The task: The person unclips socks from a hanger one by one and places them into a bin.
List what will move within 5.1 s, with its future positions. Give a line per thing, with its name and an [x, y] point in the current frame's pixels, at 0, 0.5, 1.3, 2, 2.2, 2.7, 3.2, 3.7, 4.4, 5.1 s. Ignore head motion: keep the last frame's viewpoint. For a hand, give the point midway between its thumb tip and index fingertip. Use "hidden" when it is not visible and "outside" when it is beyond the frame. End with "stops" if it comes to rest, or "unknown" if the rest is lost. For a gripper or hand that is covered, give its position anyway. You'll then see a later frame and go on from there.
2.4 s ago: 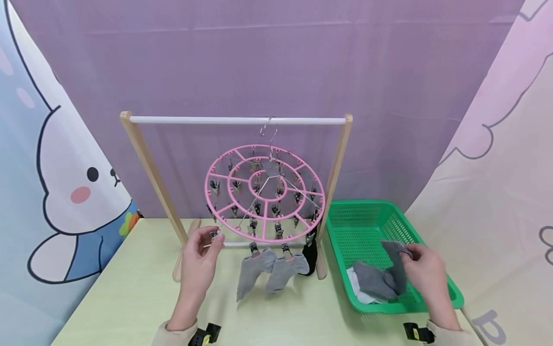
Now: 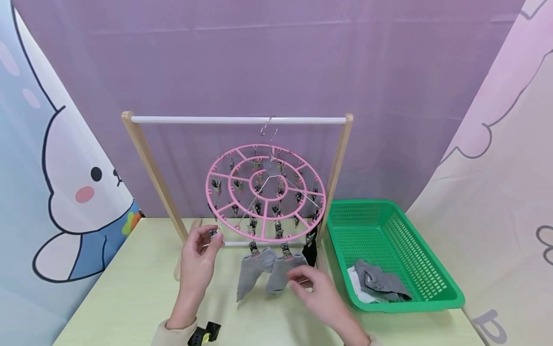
light gray sock: [251, 269] [251, 269] [258, 265] [257, 273] [255, 277] [256, 280] [256, 282] [257, 283] stops
left hand: [217, 231] [217, 232] [217, 233] [220, 233] [219, 232] [219, 234] [249, 247] [258, 253] stops
right hand: [286, 282] [272, 278] [273, 259] [263, 267] stops

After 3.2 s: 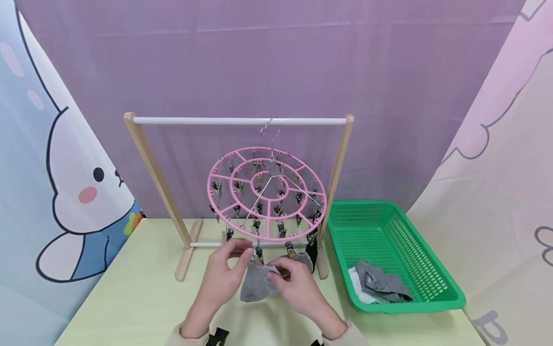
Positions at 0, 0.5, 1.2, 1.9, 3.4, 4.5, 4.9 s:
light gray sock: [257, 283] [258, 283] [258, 286] [260, 286] [306, 286] [361, 248] [386, 232]
left hand: [251, 248] [259, 254] [259, 254] [260, 257] [245, 247] [232, 241] [235, 244]
right hand: [264, 273] [265, 272] [265, 272] [266, 271] [311, 268] [377, 231] [401, 218]

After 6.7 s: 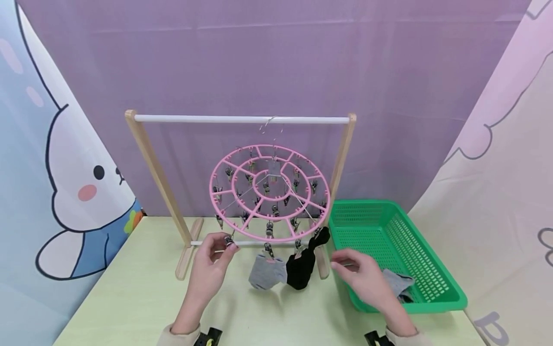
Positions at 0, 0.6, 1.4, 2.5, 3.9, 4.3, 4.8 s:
light gray sock: [267, 272] [267, 272] [264, 273] [263, 279] [258, 288] [262, 289] [272, 292]
left hand: [232, 242] [233, 243] [237, 245] [240, 250] [260, 258] [258, 257] [255, 254]
right hand: [328, 260] [298, 266] [276, 270] [274, 275] [267, 278] [267, 281] [278, 284]

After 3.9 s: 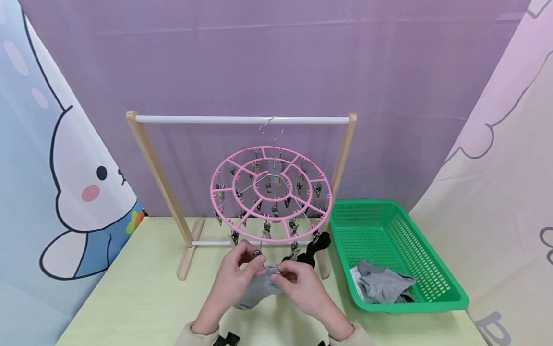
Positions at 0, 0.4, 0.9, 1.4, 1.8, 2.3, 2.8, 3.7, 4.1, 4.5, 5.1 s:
light gray sock: [259, 287] [263, 289] [272, 291] [287, 284] [304, 276] [330, 263] [357, 244] [373, 244] [376, 247] [386, 257] [381, 265]
left hand: [261, 258] [259, 257] [256, 254] [250, 249] [245, 246] stops
right hand: [268, 278] [268, 281] [278, 283] [295, 276] [314, 267] [343, 254] [371, 234] [395, 230] [400, 233] [400, 241] [392, 249]

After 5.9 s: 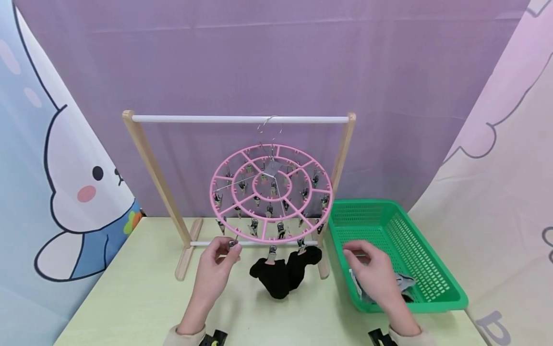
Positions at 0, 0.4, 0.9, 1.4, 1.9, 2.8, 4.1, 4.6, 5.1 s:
black sock: [272, 277] [272, 277] [272, 277] [270, 276] [272, 282] [271, 288] [266, 297] [274, 298] [287, 295]
left hand: [237, 245] [237, 245] [238, 245] [239, 245] [239, 244] [253, 252] [269, 261] [265, 258] [255, 252]
right hand: [342, 249] [314, 260] [288, 267] [276, 271] [275, 276] [273, 283] [268, 285] [270, 290] [289, 288]

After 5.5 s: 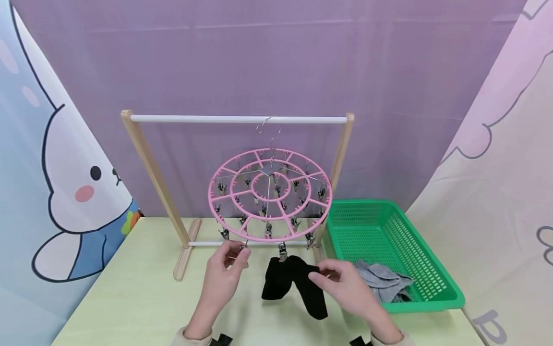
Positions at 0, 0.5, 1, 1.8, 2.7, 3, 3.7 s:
black sock: [310, 290] [337, 271] [363, 251] [394, 245] [358, 270] [385, 272] [385, 272]
right hand: [309, 278] [346, 263] [374, 244] [400, 237] [357, 262] [338, 263] [293, 271]

